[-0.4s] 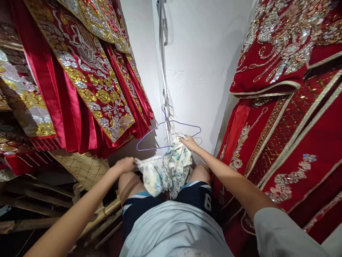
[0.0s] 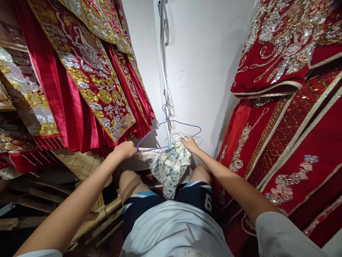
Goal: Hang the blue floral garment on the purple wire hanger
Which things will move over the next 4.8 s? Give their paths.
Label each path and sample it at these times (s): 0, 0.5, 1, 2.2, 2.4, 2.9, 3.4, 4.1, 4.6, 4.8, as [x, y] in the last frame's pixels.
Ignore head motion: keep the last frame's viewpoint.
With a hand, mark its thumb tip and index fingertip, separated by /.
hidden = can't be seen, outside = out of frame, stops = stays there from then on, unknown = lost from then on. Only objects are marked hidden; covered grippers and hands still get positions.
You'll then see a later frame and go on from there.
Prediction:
blue floral garment: [170, 166] [167, 164] [165, 165] [168, 156] [169, 152] [136, 177] [165, 144] [164, 152] stops
purple wire hanger: [168, 132] [170, 133] [172, 132] [169, 124] [164, 117] [134, 138] [172, 117] [164, 131] stops
left hand: [135, 150]/[133, 154] [138, 149]/[134, 151] [153, 128]/[157, 123] [144, 129]/[144, 130] [144, 125]/[145, 128] [154, 127]/[157, 132] unknown
right hand: [181, 139]/[183, 143] [180, 141]/[183, 145] [177, 143]/[177, 145] [200, 118]/[197, 122] [195, 111]/[192, 116] [169, 149]/[166, 127] [185, 134]/[189, 118] [171, 171]/[172, 169] [172, 169]/[173, 170] [175, 168]/[175, 171]

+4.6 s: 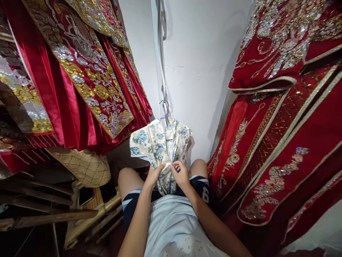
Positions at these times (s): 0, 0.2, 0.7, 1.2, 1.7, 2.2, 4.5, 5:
blue floral garment: [162, 150] [162, 149] [162, 149] [163, 147] [162, 150] [166, 157] [176, 182] [169, 171]
left hand: [166, 163]/[162, 157] [167, 164]/[163, 157] [166, 164]/[162, 159] [169, 168]/[167, 165] [173, 169]/[172, 171] [166, 121]/[165, 127] [177, 173]/[178, 169] [146, 172]/[146, 175]
right hand: [171, 165]/[172, 166] [174, 164]/[173, 167] [173, 163]/[173, 165] [174, 165]/[174, 169] [170, 120]/[171, 122] [168, 128]/[168, 129] [169, 183]/[171, 183] [185, 141]/[181, 143]

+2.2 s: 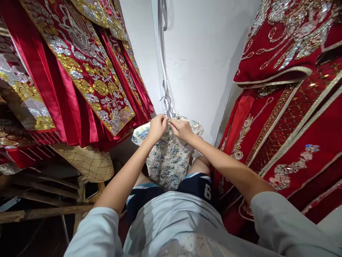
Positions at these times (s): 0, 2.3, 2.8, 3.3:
blue floral garment: [168, 153] [178, 179] [171, 167] [166, 162]
left hand: [167, 117]/[167, 123] [179, 170]/[180, 165] [148, 169]/[149, 171] unknown
right hand: [169, 124]/[170, 126] [170, 180]/[172, 180] [187, 137]/[183, 139] [177, 132]/[176, 135]

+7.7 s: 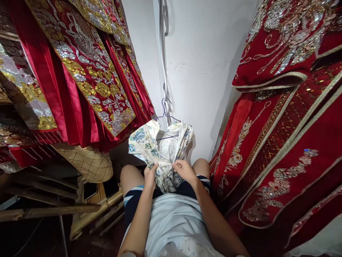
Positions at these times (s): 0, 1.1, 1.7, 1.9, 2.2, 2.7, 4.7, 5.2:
blue floral garment: [162, 151] [166, 147] [164, 149] [167, 150] [171, 157] [177, 171] [164, 161] [159, 158]
left hand: [157, 163]/[152, 161] [169, 159]/[169, 157] unknown
right hand: [172, 164]/[175, 171] [165, 118]/[167, 122] [167, 149]/[169, 154] [170, 153]/[172, 158] [178, 154]/[180, 158] [174, 163]/[172, 158] [179, 143]/[179, 143] [179, 141]/[177, 135]

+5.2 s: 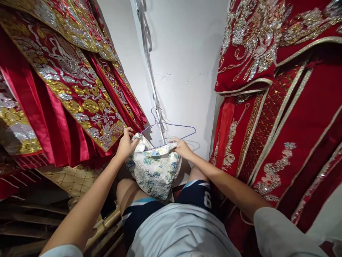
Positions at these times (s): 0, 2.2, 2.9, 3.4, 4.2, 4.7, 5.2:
blue floral garment: [155, 168] [121, 192] [129, 191] [159, 155] stops
purple wire hanger: [163, 133] [120, 159] [138, 163] [162, 128] [159, 136] stops
left hand: [138, 139]/[135, 132] [124, 126]/[138, 137] [144, 126]/[151, 137] [141, 153]/[147, 150] [167, 176]/[162, 168] [168, 177]/[162, 168] [169, 180]/[162, 169]
right hand: [174, 148]/[171, 142] [163, 158]/[158, 137] [167, 164]/[160, 145] [178, 137]/[176, 122] [166, 177]/[171, 184] [171, 175]/[171, 180] [173, 171]/[171, 173]

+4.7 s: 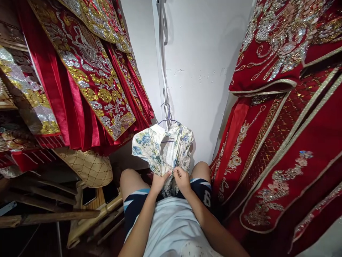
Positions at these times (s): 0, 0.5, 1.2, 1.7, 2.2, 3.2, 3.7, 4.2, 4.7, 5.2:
blue floral garment: [164, 151] [164, 151] [162, 155] [168, 157] [171, 157] [180, 165] [174, 176] [183, 182] [164, 165] [160, 163]
left hand: [172, 171]/[166, 162] [172, 174]/[165, 163] [162, 175]/[157, 166] [159, 128]/[159, 124] [156, 118]/[158, 121] [167, 148]/[169, 149] [176, 148]/[177, 151] [175, 176]/[171, 175] [139, 158]/[135, 162] [140, 138]/[140, 139]
right hand: [174, 170]/[174, 175] [176, 166]/[174, 168] [174, 118]/[173, 120] [171, 122]/[172, 124] [168, 143]/[166, 144] [181, 176]/[185, 178] [176, 156]/[168, 164] [189, 169]/[187, 163] [179, 132]/[179, 131] [173, 143]/[171, 141]

